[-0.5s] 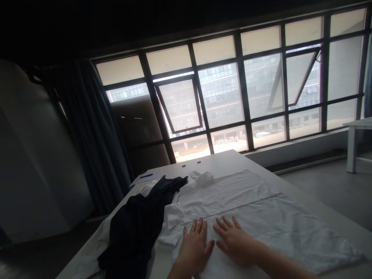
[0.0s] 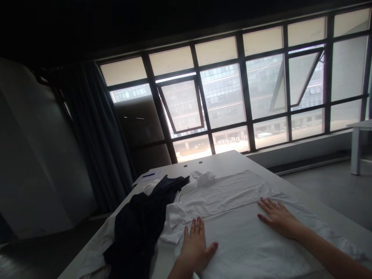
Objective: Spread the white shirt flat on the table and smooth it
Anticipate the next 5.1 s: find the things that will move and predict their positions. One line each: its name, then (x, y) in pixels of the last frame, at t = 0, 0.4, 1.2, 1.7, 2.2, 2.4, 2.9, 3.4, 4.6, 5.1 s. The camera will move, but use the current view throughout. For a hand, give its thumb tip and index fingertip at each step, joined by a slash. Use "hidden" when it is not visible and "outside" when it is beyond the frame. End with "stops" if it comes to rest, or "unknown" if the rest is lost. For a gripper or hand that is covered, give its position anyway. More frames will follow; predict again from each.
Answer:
left hand: (215, 242)/(202, 221) (220, 265)/(201, 229) (209, 244)/(199, 221) (230, 249)/(225, 226) (205, 231)/(199, 217) (205, 231)/(199, 217) (205, 230)/(200, 217) (204, 231)/(200, 217) (203, 229)/(200, 226) (219, 235)/(213, 218)
right hand: (259, 216)/(257, 202) (273, 210)/(270, 199) (259, 217)/(259, 205) (247, 248)/(237, 225) (281, 206)/(282, 198) (264, 211)/(259, 199) (257, 215)/(256, 203) (265, 210)/(265, 201) (270, 212)/(276, 217) (252, 225)/(246, 210)

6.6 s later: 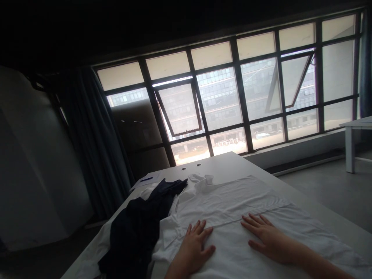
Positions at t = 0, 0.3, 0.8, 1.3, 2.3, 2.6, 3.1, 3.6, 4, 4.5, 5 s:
left hand: (214, 251)/(213, 228) (216, 267)/(210, 229) outside/(206, 230) outside/(205, 230) outside/(205, 230) outside/(205, 230) outside/(205, 230) outside/(205, 230) outside/(205, 230) outside/(205, 230) outside/(200, 231)
right hand: (249, 243)/(240, 222) (250, 242)/(241, 222) (266, 236)/(257, 214) (247, 246)/(240, 222) unknown

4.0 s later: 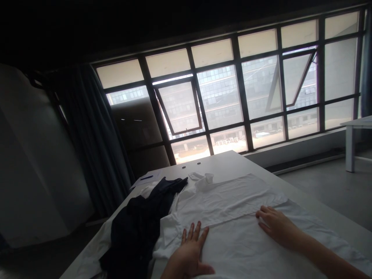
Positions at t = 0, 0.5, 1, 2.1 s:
white shirt: (234, 226) (233, 225) (233, 225) (223, 210)
left hand: outside/(206, 228) outside/(206, 228) outside/(201, 229) (202, 220)/(195, 206)
right hand: (262, 222)/(258, 220) (288, 202)/(289, 204) (266, 220)/(266, 207) (242, 202)/(244, 192)

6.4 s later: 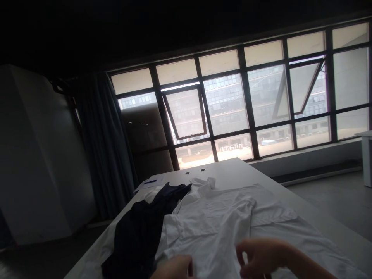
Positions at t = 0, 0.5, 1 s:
left hand: outside/(190, 278) (217, 267)/(210, 252) (210, 268)/(211, 249)
right hand: (244, 278)/(242, 268) (245, 220)/(242, 212) (239, 202)/(237, 199)

